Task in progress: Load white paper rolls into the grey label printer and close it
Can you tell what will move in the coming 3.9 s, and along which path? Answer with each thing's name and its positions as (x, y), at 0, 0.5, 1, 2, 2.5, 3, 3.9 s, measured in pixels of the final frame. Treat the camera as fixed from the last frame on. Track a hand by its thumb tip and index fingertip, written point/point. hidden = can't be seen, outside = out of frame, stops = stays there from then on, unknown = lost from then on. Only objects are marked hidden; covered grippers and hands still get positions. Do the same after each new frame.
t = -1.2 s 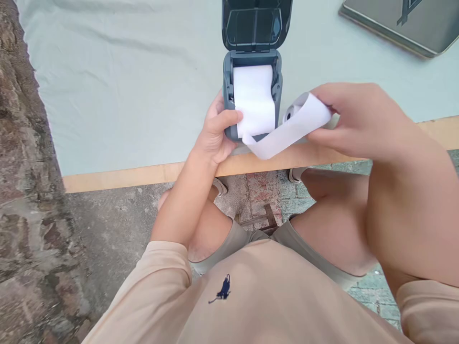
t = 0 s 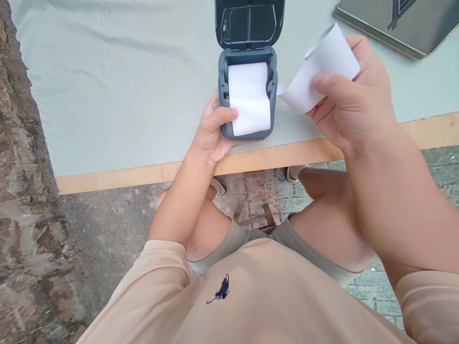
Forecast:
grey label printer: (247, 87) (248, 87) (247, 88) (248, 88) (252, 93) (247, 98) (242, 84)
white paper roll with small core: (326, 65) (318, 72) (325, 60) (316, 83) stops
white paper roll with wide black core: (249, 89) (250, 88) (248, 89) (248, 92) (250, 126) (246, 134) (246, 98)
left hand: (238, 109)/(240, 87) (238, 109)/(240, 85) (238, 108)/(240, 88) (235, 112)/(239, 86) (222, 96)/(244, 83) (226, 103)/(240, 97) (202, 81)/(238, 82)
right hand: (311, 82)/(329, 57) (317, 80)/(318, 62) (335, 68)/(324, 60) (334, 82)/(357, 25) (279, 2)/(264, 4) (245, 100)/(246, 51) outside/(262, 36)

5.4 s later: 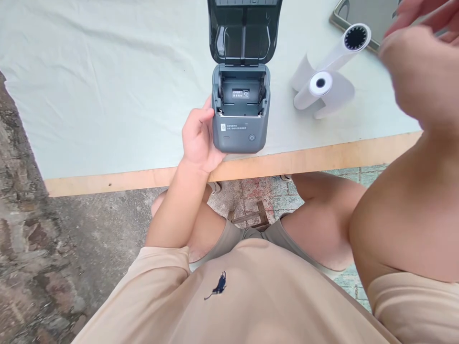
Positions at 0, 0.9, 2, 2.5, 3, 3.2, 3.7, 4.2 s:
grey label printer: (241, 100) (241, 103) (239, 105) (234, 103) (242, 104) (240, 109) stops
white paper roll with small core: (316, 91) (258, 89) (240, 109) (233, 111) (241, 115) (241, 136) (237, 136) (242, 135)
left hand: (212, 104)/(230, 92) (217, 108)/(234, 89) (229, 123)/(230, 98) (223, 118)/(228, 95) (233, 130)/(232, 99) (220, 117)/(230, 89) (208, 101)/(235, 97) (210, 99)/(232, 104)
right hand: (401, 51)/(387, 14) (263, 105)/(249, 72) (252, 108)/(256, 92) (253, 121)/(239, 21) unknown

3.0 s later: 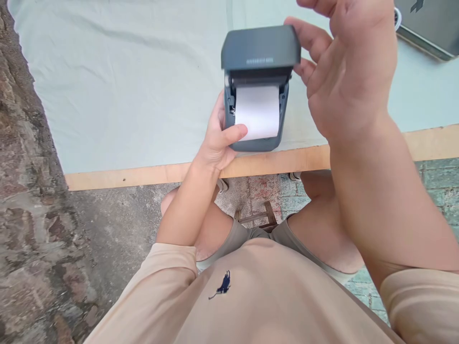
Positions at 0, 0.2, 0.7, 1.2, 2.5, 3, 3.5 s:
grey label printer: (257, 96) (256, 101) (255, 102) (258, 102) (263, 106) (265, 116) (260, 118)
white paper roll with small core: (257, 107) (256, 129) (252, 130) (256, 129) (270, 109) (291, 113) (315, 116)
left hand: (248, 123)/(247, 92) (236, 109)/(245, 81) (223, 93)/(250, 89) (225, 92)/(247, 97) (254, 117)/(262, 93) (248, 104)/(265, 107) (236, 100)/(258, 106)

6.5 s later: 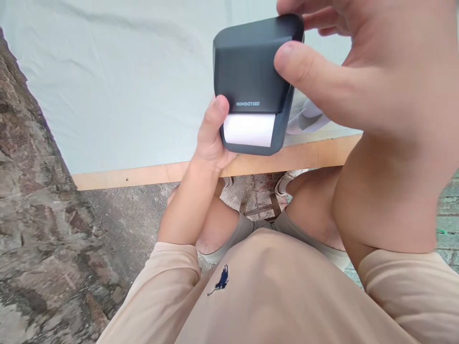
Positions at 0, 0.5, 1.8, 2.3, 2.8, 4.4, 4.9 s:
grey label printer: (255, 86) (258, 90) (269, 95) (260, 88) (260, 89) (265, 97) (266, 98)
white paper roll with small core: (307, 115) (307, 115) (307, 115) (307, 115) (307, 115) (259, 131) (261, 132)
white paper roll with wide black core: (249, 129) (253, 130) (275, 102) (305, 71) (347, 28) stops
left hand: (214, 84)/(249, 69) (239, 88)/(256, 78) (252, 102)/(261, 88) (233, 92)/(254, 93) (236, 96)/(253, 90) (229, 93)/(257, 90) (239, 94)/(256, 87)
right hand: (292, 52)/(273, 10) (273, 90)/(257, 28) (286, 94)/(268, 72) unknown

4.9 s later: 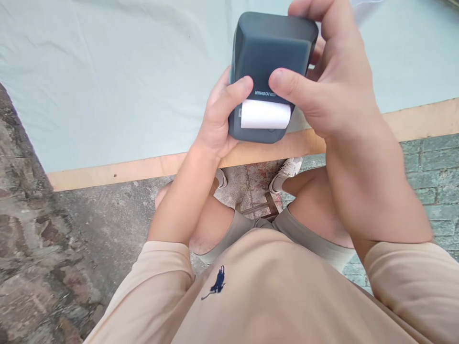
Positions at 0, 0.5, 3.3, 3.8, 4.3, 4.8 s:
white paper roll with small core: (265, 115) (261, 110) (314, 76) stops
white paper roll with wide black core: (364, 11) hidden (279, 70) (277, 69) (270, 115) (264, 118)
left hand: (244, 71)/(259, 68) (232, 67)/(248, 76) (259, 99)/(262, 68) (261, 97)/(260, 67) (254, 99)/(262, 68) (264, 101)/(263, 65)

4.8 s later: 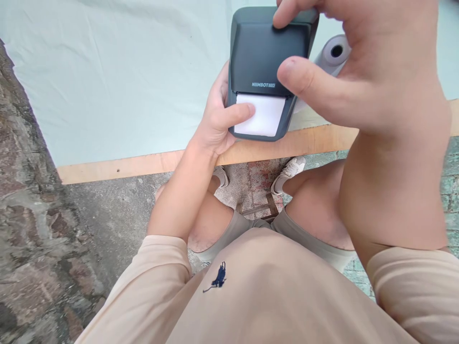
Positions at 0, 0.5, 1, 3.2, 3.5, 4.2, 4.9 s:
grey label printer: (270, 73) (266, 78) (266, 77) (261, 66) (262, 65) (261, 67) (258, 70)
white paper roll with small core: (331, 57) (331, 57) (331, 57) (331, 57) (331, 57) (318, 49) (281, 55)
white paper roll with wide black core: (260, 115) (255, 121) (254, 120) hidden (373, 12) hidden hidden
left hand: (259, 97)/(259, 61) (235, 67)/(254, 60) (234, 64)/(255, 54) (222, 61)/(245, 65) (225, 58)/(247, 63) (242, 61)/(262, 63) (243, 64)/(258, 71)
right hand: (292, 67)/(276, 27) (270, 97)/(260, 29) (271, 91)/(260, 23) unknown

